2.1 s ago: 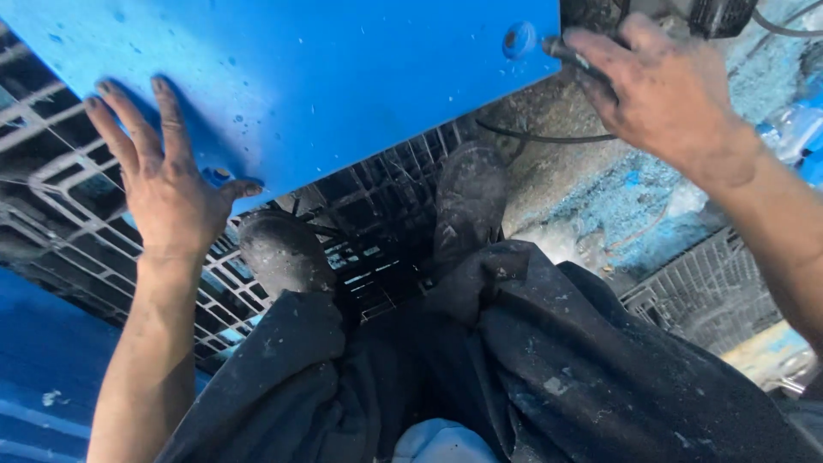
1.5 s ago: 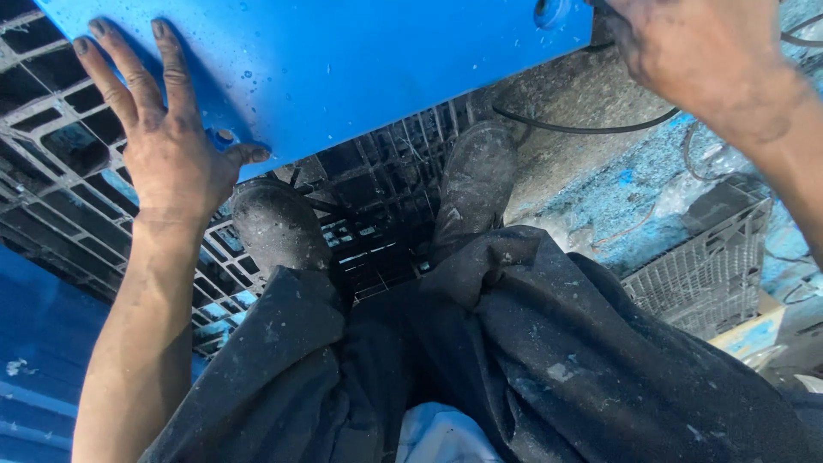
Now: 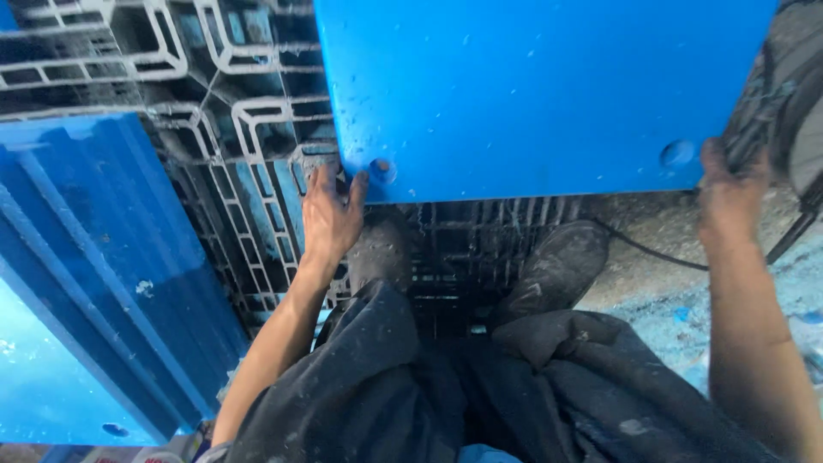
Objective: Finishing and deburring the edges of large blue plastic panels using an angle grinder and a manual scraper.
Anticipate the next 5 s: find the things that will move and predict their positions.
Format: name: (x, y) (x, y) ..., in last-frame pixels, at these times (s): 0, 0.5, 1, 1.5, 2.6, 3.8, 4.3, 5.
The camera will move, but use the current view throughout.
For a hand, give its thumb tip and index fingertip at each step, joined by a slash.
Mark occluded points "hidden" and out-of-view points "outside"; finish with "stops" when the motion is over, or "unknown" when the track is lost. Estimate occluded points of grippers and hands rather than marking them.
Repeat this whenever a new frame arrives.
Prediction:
blue plastic panel with corner holes: (540, 90) (548, 88) (625, 150) (749, 134) outside hidden hidden hidden
dark-handled hand scraper: (743, 144) (737, 231) (699, 287) (651, 190) (643, 180) (673, 229) stops
left hand: (362, 177)/(341, 165) (498, 282)/(530, 224) (583, 332)/(644, 303) (669, 342)/outside unknown
right hand: (706, 147)/(741, 121) (662, 239)/(677, 241) (664, 308)/(668, 287) (623, 185)/(650, 180) (619, 189)/(649, 173) unknown

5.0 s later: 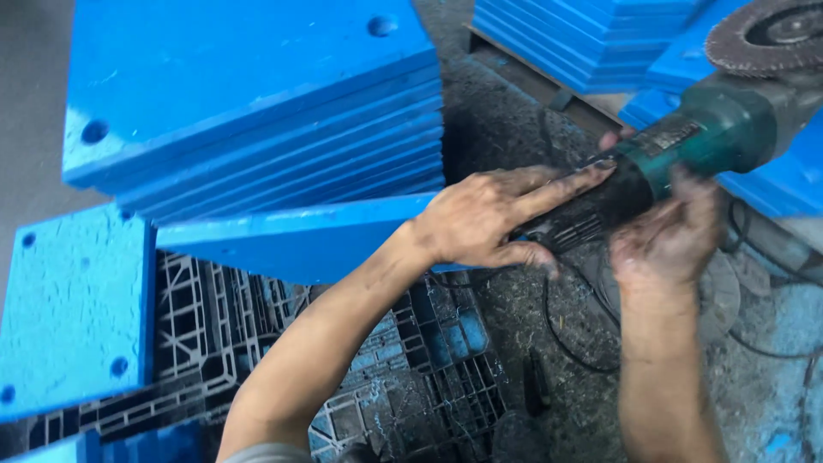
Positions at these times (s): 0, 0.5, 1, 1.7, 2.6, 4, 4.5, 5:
blue plastic panel with corner holes: (309, 240) (356, 246) (382, 242) (431, 233) (438, 224) (501, 228) stops
green corded angle grinder: (682, 144) (696, 212) (739, 267) (672, 315) (658, 303) (588, 322) (587, 314) (582, 331)
left hand: (552, 278)/(591, 175) (543, 304)/(600, 231) (497, 237)/(487, 175) (510, 260)/(485, 219) (506, 250)/(489, 210) (502, 247)/(483, 213) stops
right hand: (683, 163)/(668, 123) (668, 210)/(622, 188) (685, 278)/(680, 251) (629, 361)/(614, 300) (633, 351)/(601, 301) (568, 338)/(565, 320) (561, 346)/(561, 309) (559, 349)/(561, 324)

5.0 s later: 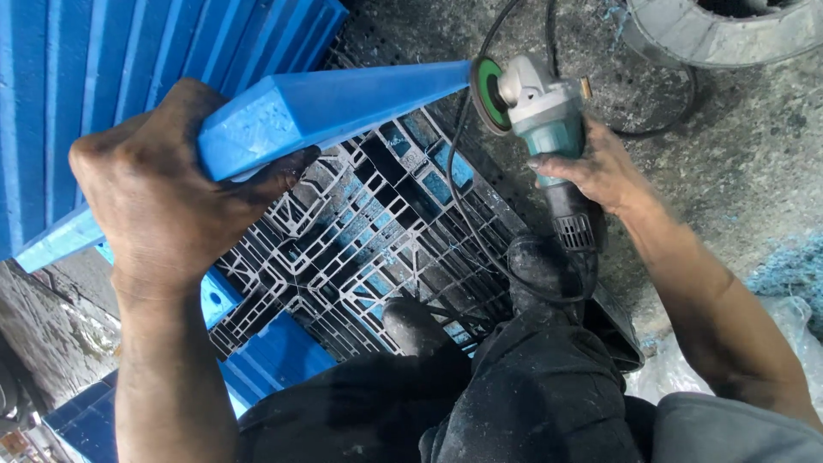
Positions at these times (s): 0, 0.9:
green corded angle grinder: (553, 141) (679, 168)
right hand: (538, 168)/(548, 119) (679, 197)/(663, 157)

